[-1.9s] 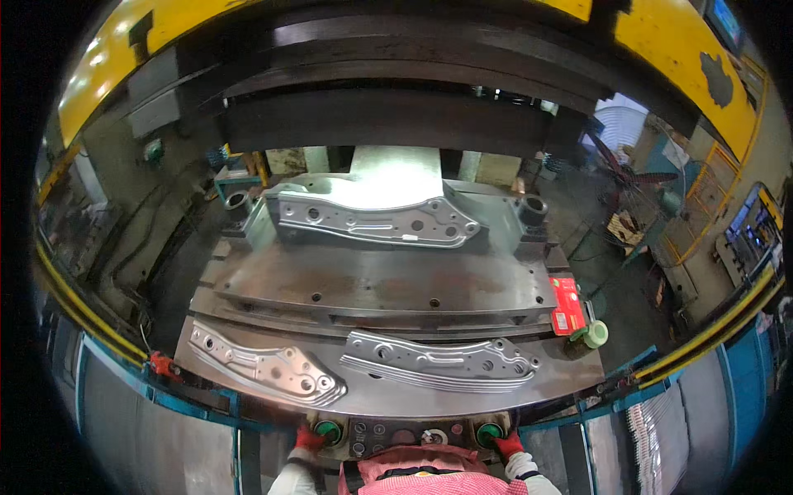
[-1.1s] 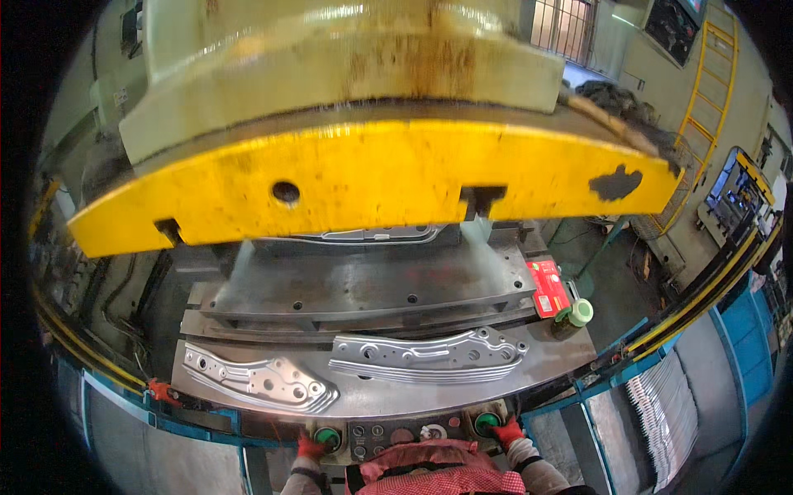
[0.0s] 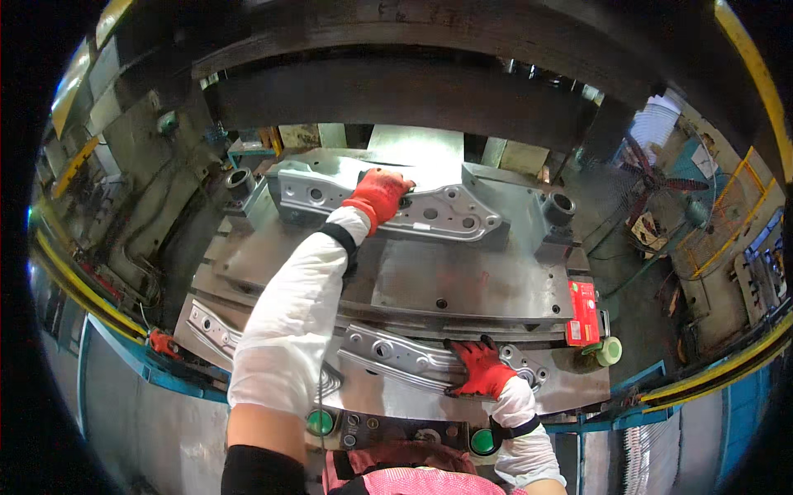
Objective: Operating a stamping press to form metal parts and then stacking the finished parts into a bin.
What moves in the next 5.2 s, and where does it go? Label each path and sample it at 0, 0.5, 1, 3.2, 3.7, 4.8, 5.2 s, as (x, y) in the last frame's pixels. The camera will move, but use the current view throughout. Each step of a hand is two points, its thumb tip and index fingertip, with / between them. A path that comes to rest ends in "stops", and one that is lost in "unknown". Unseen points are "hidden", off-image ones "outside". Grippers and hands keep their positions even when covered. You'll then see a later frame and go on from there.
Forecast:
curved stamped steel bracket: (387, 208) (254, 334) (262, 350) (272, 350) (272, 350) (272, 350) hidden
curved stamped steel bracket: (440, 360) (432, 359) (421, 281) (400, 209) (400, 209) (352, 238) (255, 338)
left hand: (398, 197)/(409, 188) (241, 316)/(258, 307) (264, 342)/(262, 310) (328, 417)/(306, 399) (328, 416)/(310, 397) (340, 226)/(364, 207) (236, 329)/(253, 315)
right hand: (459, 398)/(464, 355) (462, 396)/(462, 341) (440, 325)/(446, 264) (483, 442)/(516, 431) (494, 437)/(522, 430) (453, 396)/(457, 345) (454, 395)/(456, 342)

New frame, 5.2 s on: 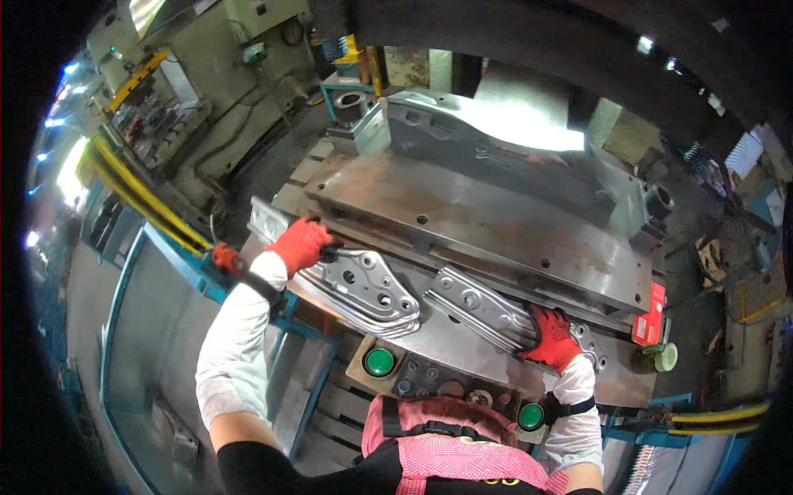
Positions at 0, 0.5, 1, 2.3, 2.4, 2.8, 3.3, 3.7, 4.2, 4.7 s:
curved stamped steel bracket: (332, 266) (350, 270) (367, 278) (367, 278) (367, 278) (367, 278) (367, 278) (367, 278) (367, 278) hidden
curved stamped steel bracket: (511, 317) (510, 171) (508, 156) (503, 159) (503, 159) (503, 159) (503, 159) (503, 159) (465, 176) (334, 263)
left hand: (312, 254)/(333, 242) (337, 266)/(330, 233) (316, 341)/(304, 322) (375, 360)/(359, 333) (375, 358)/(360, 333) (373, 358)/(359, 332) (304, 306)/(282, 295) (468, 190)/(475, 145) (466, 164)/(487, 151) (321, 253)/(331, 240)
right hand: (518, 359)/(533, 306) (515, 204)/(530, 151) (498, 192)/(511, 132) (521, 411)/(550, 409) (521, 411)/(551, 410) (519, 410)/(551, 407) (601, 389)/(636, 390) (514, 361)/(529, 310) stops

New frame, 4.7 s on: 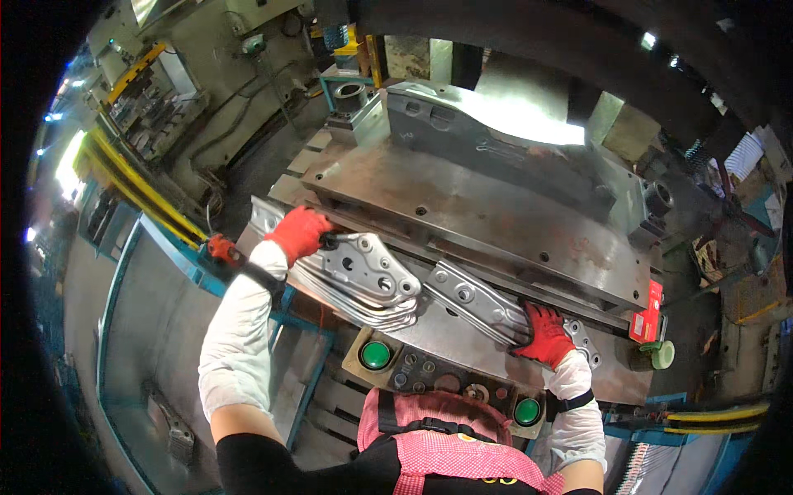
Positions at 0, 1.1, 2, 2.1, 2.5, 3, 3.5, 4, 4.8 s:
curved stamped steel bracket: (508, 314) (511, 147) (525, 158) (525, 158) (525, 158) (525, 158) (525, 158) (514, 151) (330, 248)
left hand: (319, 244)/(329, 231) (304, 322)/(289, 302) (375, 356)/(356, 329) (378, 356)/(358, 328) (375, 354)/(353, 325) (375, 354)/(352, 324) (298, 296)/(272, 283) (505, 162)/(516, 133) (310, 237)/(326, 219)
right hand: (513, 355)/(529, 303) (501, 191)/(513, 136) (521, 411)/(539, 410) (518, 412)/(541, 410) (516, 410)/(544, 407) (518, 407)/(542, 408) (583, 385)/(623, 378) (503, 353)/(518, 303) (509, 356)/(525, 303)

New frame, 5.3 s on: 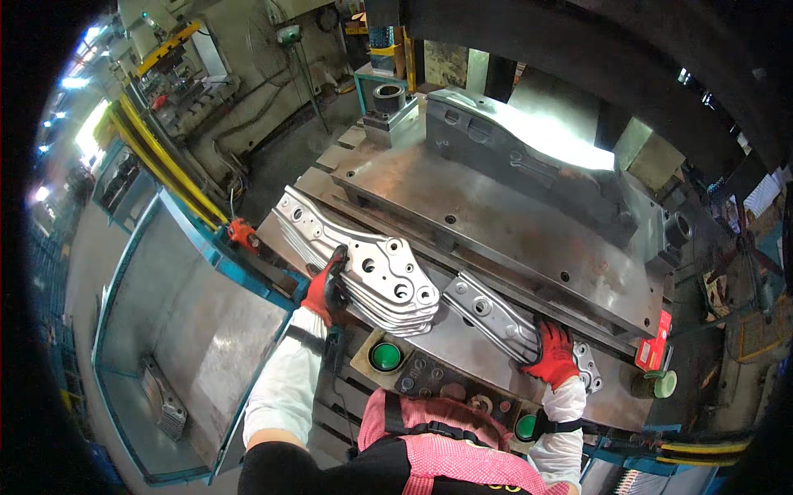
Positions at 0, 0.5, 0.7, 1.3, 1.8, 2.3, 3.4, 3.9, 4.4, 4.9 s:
curved stamped steel bracket: (357, 255) (370, 243) (371, 239) (384, 239) stops
curved stamped steel bracket: (518, 333) (518, 333) (518, 333) (551, 231) (533, 173) (533, 170) stops
left hand: (338, 266)/(338, 252) (349, 241)/(356, 231) (352, 236)/(360, 229) (331, 250)/(346, 245) (303, 325)/(280, 321) (386, 354)/(374, 332) (383, 358)/(361, 324) (385, 359)/(361, 323) (316, 276)/(286, 254) (548, 168)/(563, 154)
right hand: (520, 371)/(543, 321) (521, 370)/(540, 321) (523, 368)/(542, 321) (560, 276)/(581, 217) (529, 195)/(538, 142) (601, 391)/(638, 392) (517, 427)/(538, 428) (517, 425)/(542, 428) (577, 397)/(616, 389) (507, 368)/(527, 318)

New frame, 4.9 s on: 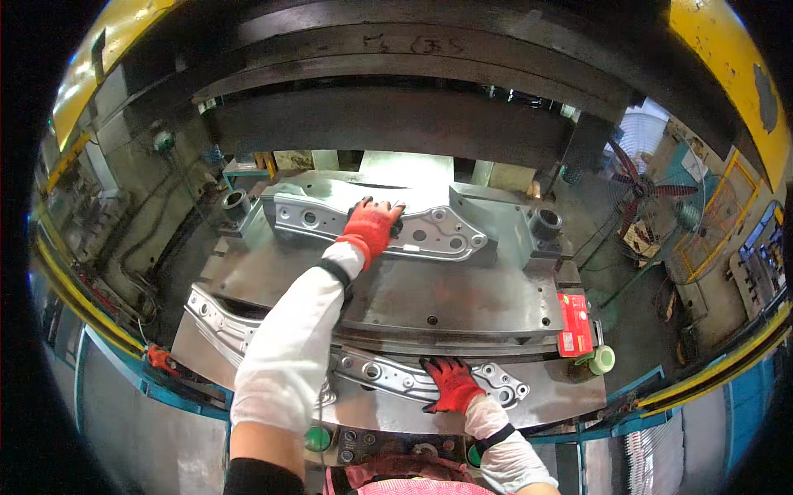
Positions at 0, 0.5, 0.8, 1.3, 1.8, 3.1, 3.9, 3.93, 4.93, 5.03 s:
curved stamped steel bracket: (380, 229) (283, 284) (245, 317) (252, 327) stops
curved stamped steel bracket: (428, 382) (428, 382) (428, 381) (443, 376) (387, 227) stops
left hand: (392, 225)/(404, 206) (259, 263)/(282, 252) (230, 302)/(242, 295) (222, 349)/(205, 321) (234, 391)/(216, 368) (327, 438)/(299, 419) (326, 436)/(297, 414) (326, 435)/(297, 414) (302, 304)/(292, 259) (361, 266)/(368, 221)
right hand: (431, 410)/(431, 361) (438, 412)/(438, 361) (442, 410)/(441, 360) (455, 404)/(446, 351) (385, 258)/(376, 206) (506, 459)/(526, 450) (482, 456)/(506, 450) (482, 456)/(506, 450) (488, 409)/(521, 384) (461, 405)/(492, 378)

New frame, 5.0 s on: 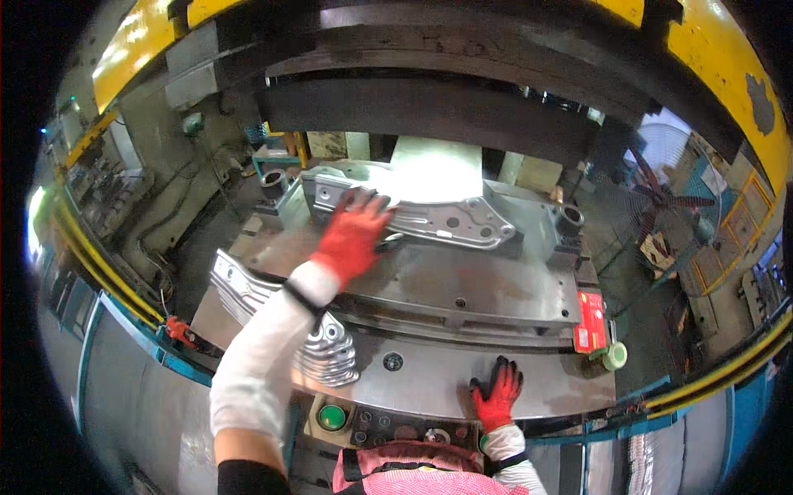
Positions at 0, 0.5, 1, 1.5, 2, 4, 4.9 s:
curved stamped steel bracket: (415, 219) (391, 224) (264, 281) (280, 306) hidden hidden hidden
stack of stamped steel brackets: hidden hidden hidden hidden (286, 318) (277, 347) (280, 349)
left hand: (385, 247)/(394, 204) (382, 209)/(404, 196) (241, 264)/(262, 255) (268, 296)/(251, 266) (286, 302)/(243, 305) (267, 371)/(258, 359) (248, 382)/(238, 359)
right hand: (473, 389)/(504, 362) (461, 386)/(485, 361) (470, 381)/(492, 357) (471, 382)/(492, 358) (385, 333)/(389, 317) (325, 401)/(315, 405) (289, 350)/(293, 355)

